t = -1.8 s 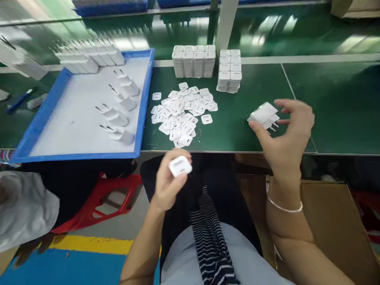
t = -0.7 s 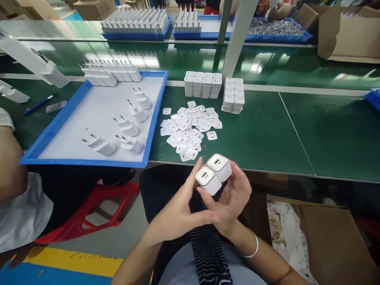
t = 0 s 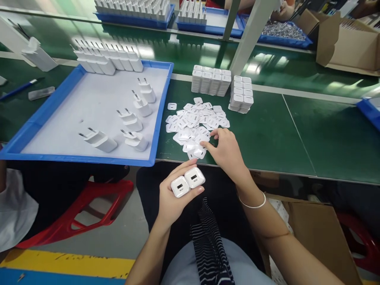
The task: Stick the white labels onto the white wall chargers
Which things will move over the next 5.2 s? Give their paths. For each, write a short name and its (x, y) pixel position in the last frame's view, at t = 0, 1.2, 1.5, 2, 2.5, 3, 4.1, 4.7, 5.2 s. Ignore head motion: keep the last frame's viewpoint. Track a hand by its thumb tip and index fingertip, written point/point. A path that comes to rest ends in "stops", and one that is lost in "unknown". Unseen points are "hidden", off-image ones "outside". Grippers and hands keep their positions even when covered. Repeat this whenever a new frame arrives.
pair of white wall chargers: (188, 182) (203, 163) (204, 164) (213, 170) (218, 170) (224, 178) (217, 179) (221, 182) (221, 183)
white printed label: hidden (216, 137) (226, 129) (232, 156) (235, 158) (239, 160) (238, 176) (231, 176) (230, 176)
white printed label: hidden hidden (222, 131) (229, 158) (228, 155) (231, 161) hidden hidden hidden
left hand: (204, 189)/(197, 168) (219, 174)/(214, 158) (220, 175)/(215, 157) (223, 174)/(223, 160) (235, 185)/(229, 159) (240, 191)/(237, 167) (227, 178)/(230, 162) (228, 181)/(232, 165) (226, 182)/(233, 166)
right hand: (204, 141)/(209, 138) (213, 141)/(212, 138) (226, 133)/(230, 130) (238, 156)/(232, 164) (237, 164)/(237, 159) (243, 162)/(240, 159) (239, 179)/(239, 165) (234, 179)/(232, 170) (231, 177)/(230, 164)

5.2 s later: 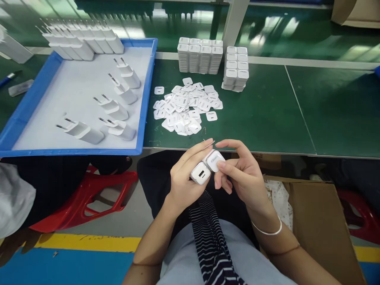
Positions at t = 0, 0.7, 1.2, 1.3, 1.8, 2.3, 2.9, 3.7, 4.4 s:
pair of white wall chargers: (207, 168) (205, 167) (200, 170) (196, 168) (204, 170) (208, 169) (211, 168) (211, 170) (211, 172)
white printed label: (216, 161) (213, 160) (208, 168) (205, 165) (212, 168) (216, 165) stops
white printed label: hidden hidden (210, 153) (209, 153) (216, 152) (234, 143) (209, 169) (208, 173) (208, 176)
left hand: (214, 166)/(218, 150) (216, 166)/(215, 149) (216, 184)/(213, 159) (213, 183)/(209, 156) (216, 178)/(218, 160) (220, 173)/(221, 157) (219, 169)/(222, 155) (216, 170)/(223, 157) (213, 171)/(223, 159)
right hand: (217, 161)/(217, 148) (211, 160)/(217, 150) (222, 153)/(217, 147) (214, 160)/(213, 150) (223, 151)/(212, 152) (232, 146)/(229, 144) (212, 171)/(213, 165) (207, 175)/(220, 162) (203, 175)/(222, 164)

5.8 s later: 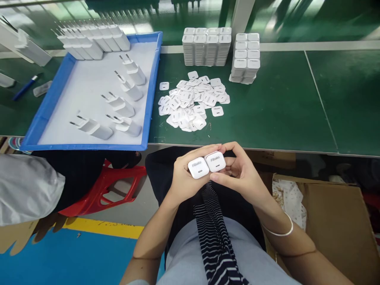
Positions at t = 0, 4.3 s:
left hand: (224, 174)/(222, 149) (316, 133)/(326, 128)
right hand: (209, 175)/(220, 157) outside

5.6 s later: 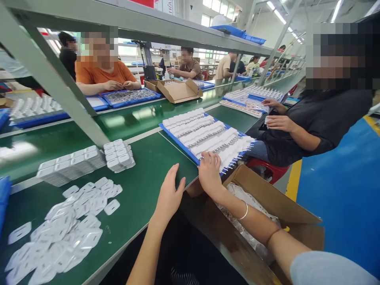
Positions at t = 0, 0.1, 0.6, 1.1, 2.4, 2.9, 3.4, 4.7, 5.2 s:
blue tray full of chargers: (207, 137) (204, 139) (204, 141) (202, 140) (202, 140) (208, 143) (201, 148) (189, 157) (189, 157)
left hand: (183, 177)/(180, 165) (181, 180)/(178, 167) (183, 185)/(180, 172) (182, 184)/(181, 176) (183, 162)/(182, 161) (189, 148)/(188, 151) (179, 156)/(179, 157) (196, 196)/(197, 189) (196, 210)/(184, 191)
right hand: (202, 164)/(198, 161) (202, 166)/(197, 162) (198, 167)/(196, 161) (249, 134)/(243, 131) unknown

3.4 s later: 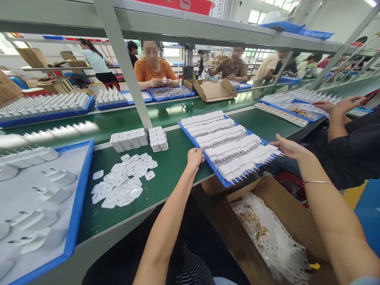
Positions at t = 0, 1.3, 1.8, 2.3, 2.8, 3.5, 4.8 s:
blue tray full of chargers: (226, 144) (214, 146) stops
pair of white wall chargers: hidden (218, 174) (212, 171) (209, 212) outside (136, 283) (160, 282)
white printed label: hidden hidden hidden hidden (146, 192) (160, 230) outside
left hand: (205, 146)/(205, 148) (216, 182)/(218, 177) (215, 192)/(206, 176) (206, 211)/(217, 196) outside/(134, 249) (156, 282)/(141, 251) (173, 275)/(161, 245)
right hand: (271, 132)/(272, 131) (219, 175)/(225, 172) (213, 169)/(220, 165) (216, 222)/(226, 212) (165, 215)/(163, 210) (169, 221)/(164, 224) (180, 267)/outside

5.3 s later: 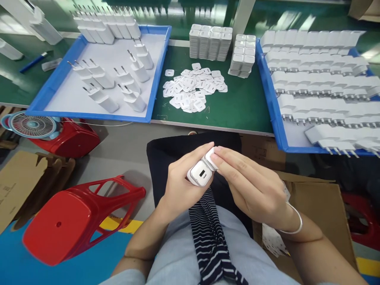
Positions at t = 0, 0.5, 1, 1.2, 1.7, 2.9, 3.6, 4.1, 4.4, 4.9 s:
pair of white wall chargers: (205, 169) (199, 164) (181, 151) (179, 153) (190, 149) (197, 155) (197, 155) (196, 157) (188, 159) (125, 146)
white printed label: (212, 158) (205, 157) (186, 145) (181, 146) (192, 140) (201, 144) (199, 146) (198, 149) (192, 153) (134, 138)
white printed label: hidden hidden (199, 108) (200, 106) (213, 134) (194, 158) (193, 160) (188, 161) (179, 164) (114, 153)
left hand: (215, 171)/(218, 145) (219, 171)/(213, 144) (197, 158)/(189, 134) (195, 159)/(188, 133) (200, 153)/(197, 130) (206, 156)/(208, 135) (206, 157)/(209, 137) (209, 161)/(206, 139) (202, 164)/(197, 142) (143, 151)/(136, 128)
right hand: (229, 172)/(206, 159) (224, 178)/(209, 158) (202, 112)/(207, 103) (200, 107)/(203, 106) (216, 136)/(218, 129) (197, 160)/(194, 150) (192, 159)/(209, 149) (205, 158)/(212, 150) (185, 184)/(174, 166) (190, 160)/(183, 128)

